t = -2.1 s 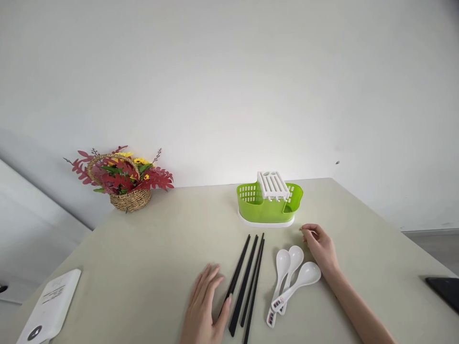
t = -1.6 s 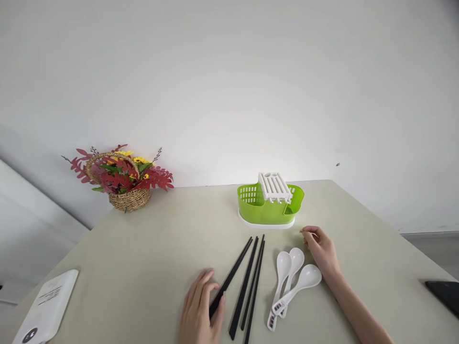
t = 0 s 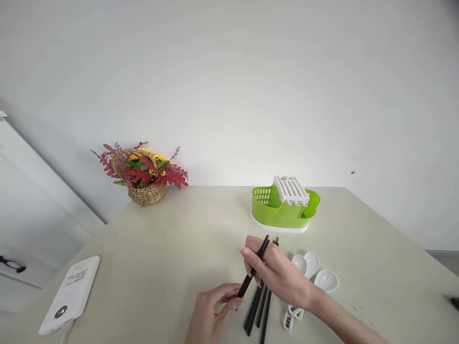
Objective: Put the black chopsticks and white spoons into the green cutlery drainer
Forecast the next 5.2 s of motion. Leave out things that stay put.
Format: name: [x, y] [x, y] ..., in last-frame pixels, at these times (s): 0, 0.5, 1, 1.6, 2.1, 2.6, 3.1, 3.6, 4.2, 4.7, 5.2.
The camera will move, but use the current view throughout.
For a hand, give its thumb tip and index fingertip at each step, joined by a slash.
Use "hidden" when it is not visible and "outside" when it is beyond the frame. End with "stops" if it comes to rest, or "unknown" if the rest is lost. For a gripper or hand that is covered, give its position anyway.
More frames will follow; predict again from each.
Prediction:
pair of black chopsticks: [250, 274] [248, 286] [250, 281] [270, 276] [302, 170] [269, 184] stops
pair of black chopsticks: [257, 298] [257, 298] [257, 298] [257, 298] [257, 298] [257, 298] [257, 298] [257, 298] [257, 298] [256, 284] [240, 265]
left hand: [241, 297]/[244, 298] [240, 304]/[244, 307] [239, 302]/[244, 303] [245, 305]/[247, 307] [245, 238]/[246, 244] [245, 239]/[247, 247] [247, 239]/[247, 248] [247, 239]/[248, 248] [266, 282]/[253, 275] [261, 279]/[256, 269] [243, 261]/[246, 251]
right hand: [242, 246]/[252, 272] [235, 272]/[251, 295] [255, 259]/[260, 270] [291, 249]/[298, 264] [326, 149]/[334, 163] [274, 162]/[280, 170] [268, 165]/[273, 169] [265, 194]/[263, 195] [287, 256]/[292, 262] [287, 262]/[289, 268] [285, 265]/[288, 271]

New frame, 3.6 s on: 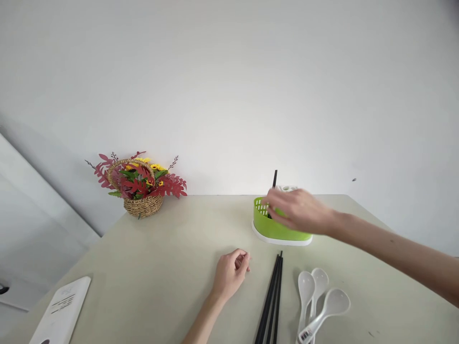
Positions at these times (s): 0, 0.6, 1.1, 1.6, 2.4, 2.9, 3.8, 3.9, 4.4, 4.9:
pair of black chopsticks: [269, 299] [269, 299] [263, 310] [245, 287] [235, 264] [236, 259] [256, 268] [256, 271] [259, 272] [260, 264]
left hand: [251, 256]/[252, 265] [273, 305]/[259, 297] [267, 301]/[261, 290] [247, 280]/[251, 269] [239, 260]/[238, 263] [238, 256]/[240, 257] [261, 272]/[262, 286] [261, 274]/[264, 287] [264, 273]/[270, 283] [261, 269]/[269, 268]
right hand: [270, 209]/[267, 209] [295, 275]/[301, 282] [295, 282]/[298, 290] [294, 286]/[297, 292] [289, 288]/[291, 291] [285, 289]/[288, 294] [247, 250]/[256, 262] [247, 251]/[261, 269] [252, 257]/[270, 281] [256, 243]/[262, 248]

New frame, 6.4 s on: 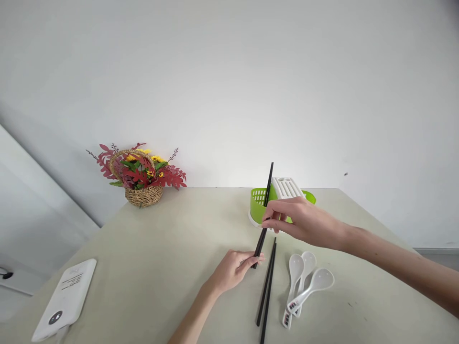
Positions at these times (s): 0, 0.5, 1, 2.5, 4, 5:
pair of black chopsticks: [260, 242] [262, 241] [262, 240] [263, 188] stops
pair of black chopsticks: [268, 285] [268, 285] [268, 285] [268, 285] [245, 248] [278, 242]
left hand: [258, 257]/[267, 260] [263, 263]/[270, 260] [262, 261]/[261, 268] [247, 255]/[250, 253] [239, 250]/[239, 250] [264, 255]/[272, 258]
right hand: [262, 222]/[269, 230] [262, 222]/[269, 229] [261, 223]/[269, 229] [263, 172]/[268, 176] [308, 281]/[321, 294] [272, 238]/[274, 244]

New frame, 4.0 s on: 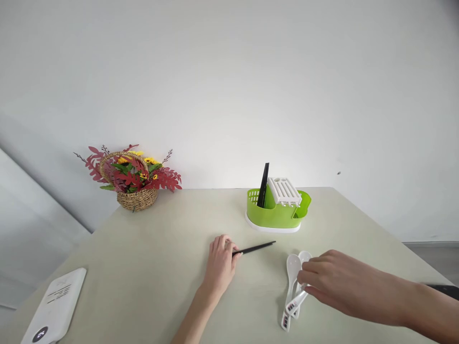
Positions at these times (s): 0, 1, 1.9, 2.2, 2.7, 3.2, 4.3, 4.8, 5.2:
pair of black chopsticks: [242, 251] [276, 245] [272, 261] [266, 249] [263, 193] [259, 187] [257, 184] stops
white soup spoon: [301, 297] [301, 297] [301, 297] [301, 297] [301, 297] [301, 297] [301, 297] [309, 291] [320, 308]
left hand: [237, 253]/[237, 253] [262, 259]/[270, 261] [272, 279]/[277, 281] [266, 265]/[271, 270] [257, 256]/[252, 246] [256, 256]/[253, 254] [255, 255]/[257, 261] stops
right hand: [306, 284]/[320, 297] [270, 242]/[272, 247] [266, 254]/[274, 271] [267, 237]/[270, 243] [275, 175]/[282, 183] [258, 172]/[266, 176] [286, 239]/[284, 241] [321, 275]/[316, 271] [327, 290]/[332, 293]

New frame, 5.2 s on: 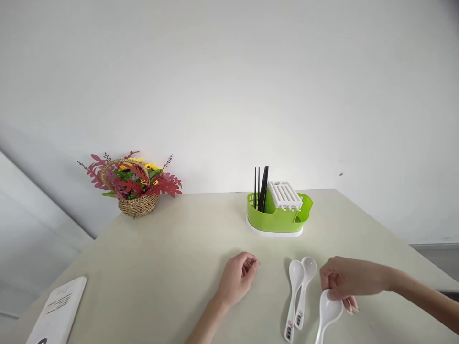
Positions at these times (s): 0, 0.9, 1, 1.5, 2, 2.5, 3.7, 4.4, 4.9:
white soup spoon: [325, 317] [242, 210] [239, 202] [254, 193] [249, 197] [256, 205] [266, 206] [271, 205] [271, 205]
left hand: [259, 262]/[260, 268] [237, 203]/[243, 205] [236, 197]/[241, 198] [257, 191]/[259, 194] [251, 200]/[253, 198] [239, 188]/[239, 187] [277, 210]/[272, 207] [295, 244]/[291, 237] [306, 271]/[299, 260]
right hand: [331, 298]/[336, 301] [352, 259]/[346, 263] [357, 267]/[351, 272] [355, 281]/[351, 284] [354, 280]/[350, 284] [353, 281]/[349, 283] [353, 281]/[349, 283] [356, 280]/[349, 279] [356, 280]/[349, 278]

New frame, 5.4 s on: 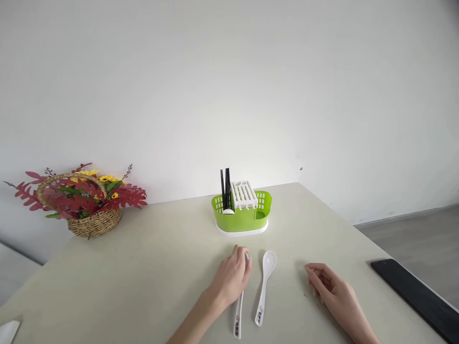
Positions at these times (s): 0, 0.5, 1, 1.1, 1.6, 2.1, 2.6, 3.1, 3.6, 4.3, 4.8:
white soup spoon: [240, 294] [186, 207] [211, 198] [214, 201] [218, 206] [218, 209] stops
white soup spoon: [265, 281] [265, 281] [265, 281] [265, 281] [265, 281] [265, 281] [265, 281] [265, 281] [238, 245] [195, 187] [208, 192]
left hand: [249, 260]/[250, 258] [177, 194]/[174, 185] [214, 195]/[210, 189] [218, 200]/[216, 195] [220, 208]/[222, 199] [218, 211]/[224, 204] [214, 211]/[219, 203] [275, 278]/[264, 251] [275, 273]/[277, 259] [182, 173]/[176, 163] [205, 189]/[198, 178]

